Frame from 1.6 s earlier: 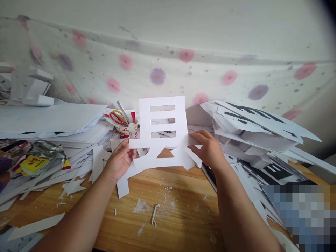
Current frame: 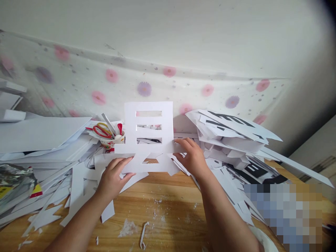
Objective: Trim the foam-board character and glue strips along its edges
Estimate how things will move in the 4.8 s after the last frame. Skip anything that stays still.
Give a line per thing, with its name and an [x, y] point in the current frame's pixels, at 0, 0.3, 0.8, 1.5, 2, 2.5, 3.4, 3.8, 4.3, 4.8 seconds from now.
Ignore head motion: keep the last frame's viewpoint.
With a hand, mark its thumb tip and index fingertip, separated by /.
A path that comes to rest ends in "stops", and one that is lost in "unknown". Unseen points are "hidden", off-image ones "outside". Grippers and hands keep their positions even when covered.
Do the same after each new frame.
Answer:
white foam-board character: [149, 141] [148, 141] [148, 142] [152, 143] [152, 142] [149, 142] [152, 143] [139, 133] [129, 120] [127, 121]
left hand: [133, 170]/[132, 158] [132, 169]/[131, 158] [131, 168]/[131, 158] [131, 168]/[133, 158] [132, 168]/[133, 157] [131, 167]/[131, 158] [132, 168]/[133, 158] [129, 164]/[125, 154] [128, 163]/[121, 151] [127, 163]/[120, 151]
right hand: [178, 152]/[174, 142] [178, 153]/[174, 143] [175, 152]/[173, 145] [180, 148]/[178, 151] [184, 142]/[184, 147] [179, 149]/[178, 149] [183, 144]/[184, 147] [190, 142]/[190, 142] [168, 229]/[175, 192] [170, 248]/[169, 197]

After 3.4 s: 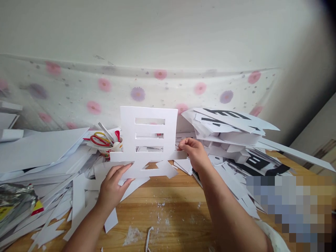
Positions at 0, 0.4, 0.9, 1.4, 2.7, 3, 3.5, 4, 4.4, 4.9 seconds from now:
white foam-board character: [149, 147] [136, 138] [124, 127] [122, 128] [122, 130] [122, 130] [125, 131] [126, 133] [127, 133] [131, 134]
thin curled foam trimming: [148, 239] [148, 239] [148, 239] [148, 239] [148, 239] [148, 239] [148, 239] [148, 239] [148, 239] [156, 237]
left hand: [132, 174]/[131, 164] [128, 171]/[123, 161] [128, 169]/[119, 158] [126, 170]/[118, 159] [126, 169]/[119, 158] [126, 169]/[118, 158] [127, 170]/[119, 159] [127, 170]/[119, 159] [127, 171]/[121, 159] [129, 171]/[124, 159]
right hand: [179, 144]/[181, 147] [186, 142]/[186, 141] [174, 232]/[178, 193] [175, 251]/[171, 199] [156, 200]/[159, 173] outside/[143, 210] outside/[123, 219] outside/[138, 223] outside/[123, 230] [162, 239]/[163, 193]

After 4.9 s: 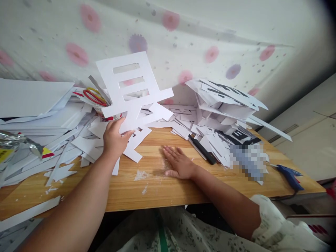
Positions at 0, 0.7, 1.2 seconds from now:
thin curled foam trimming: [159, 177] [166, 176] hidden
right hand: [163, 178]/[163, 150] [164, 198]/[161, 162] outside/[151, 216]

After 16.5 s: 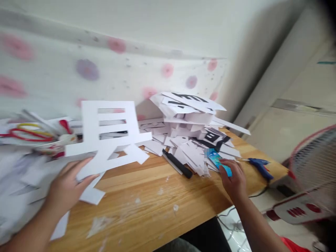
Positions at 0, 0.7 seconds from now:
white foam-board character: [112, 137] [120, 138]
right hand: [220, 166]/[220, 164] [143, 167]/[144, 149]

